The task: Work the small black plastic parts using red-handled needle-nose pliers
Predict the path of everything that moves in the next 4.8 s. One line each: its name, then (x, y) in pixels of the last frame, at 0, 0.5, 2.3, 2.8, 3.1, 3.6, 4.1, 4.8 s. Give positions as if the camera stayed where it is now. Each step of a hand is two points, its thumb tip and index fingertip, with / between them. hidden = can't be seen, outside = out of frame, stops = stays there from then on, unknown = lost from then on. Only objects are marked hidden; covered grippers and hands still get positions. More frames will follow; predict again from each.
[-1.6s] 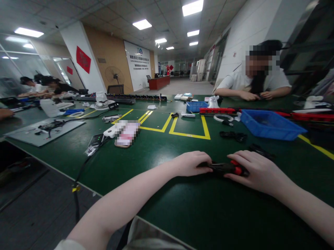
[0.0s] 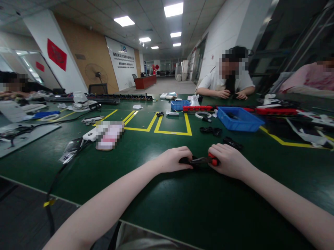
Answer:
left hand: (192, 168)/(190, 164) (193, 170)/(195, 158) (195, 172)/(192, 163) stops

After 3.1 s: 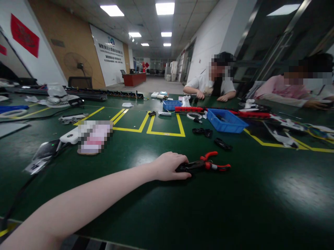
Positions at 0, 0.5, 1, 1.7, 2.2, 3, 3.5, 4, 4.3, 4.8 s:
red-handled needle-nose pliers: (207, 165) (208, 164) (211, 163) (208, 165) (211, 163) (209, 168) stops

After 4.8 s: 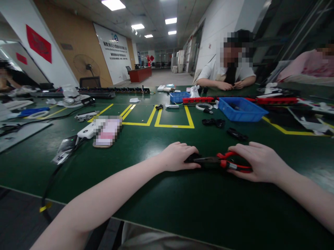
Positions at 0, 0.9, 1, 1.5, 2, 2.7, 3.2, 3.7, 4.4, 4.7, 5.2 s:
left hand: (199, 167)/(197, 156) (200, 169)/(199, 157) (200, 170)/(200, 158) (201, 171)/(204, 159) (201, 170)/(205, 160) (202, 171)/(204, 160) (199, 169)/(203, 154) (196, 171)/(199, 149) (193, 174)/(189, 151) (193, 175)/(195, 146) (192, 172)/(198, 149)

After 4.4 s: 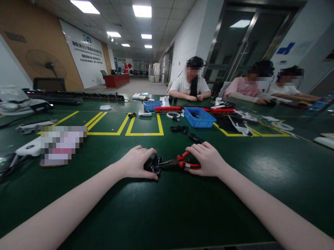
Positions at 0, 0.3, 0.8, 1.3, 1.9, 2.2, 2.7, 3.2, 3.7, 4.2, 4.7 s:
left hand: (158, 178)/(156, 156) (158, 179)/(161, 151) (158, 176)/(163, 153) (162, 175)/(160, 155) (162, 176)/(158, 159) (163, 177)/(158, 160) (163, 175)/(157, 160) (162, 178)/(159, 159) (160, 176)/(161, 155) (161, 173)/(160, 157) (161, 174)/(160, 158)

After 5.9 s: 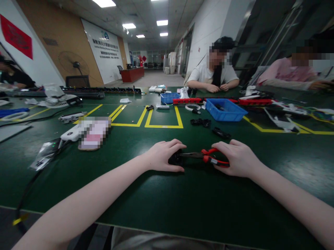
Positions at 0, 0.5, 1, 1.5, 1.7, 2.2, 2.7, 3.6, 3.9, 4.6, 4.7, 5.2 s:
left hand: (185, 173)/(187, 147) (183, 168)/(187, 148) (180, 162)/(182, 157) (179, 156)/(180, 157) (179, 155)/(181, 157) (178, 159)/(180, 157) stops
right hand: (214, 160)/(212, 149) (214, 160)/(211, 149) (212, 160)/(211, 149) (211, 160)/(210, 149) (211, 160)/(210, 149) (211, 160)/(211, 149) (209, 161)/(209, 151) (212, 161)/(210, 151) (212, 161)/(211, 151) (209, 161)/(209, 151) stops

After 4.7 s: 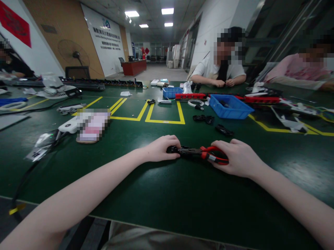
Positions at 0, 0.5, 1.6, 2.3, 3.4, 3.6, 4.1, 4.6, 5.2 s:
left hand: (179, 156)/(180, 152) (179, 157)/(181, 153) (179, 155)/(180, 153) (179, 152)/(180, 152) (180, 147)/(182, 147) (179, 151)/(185, 145) (179, 151)/(182, 148) stops

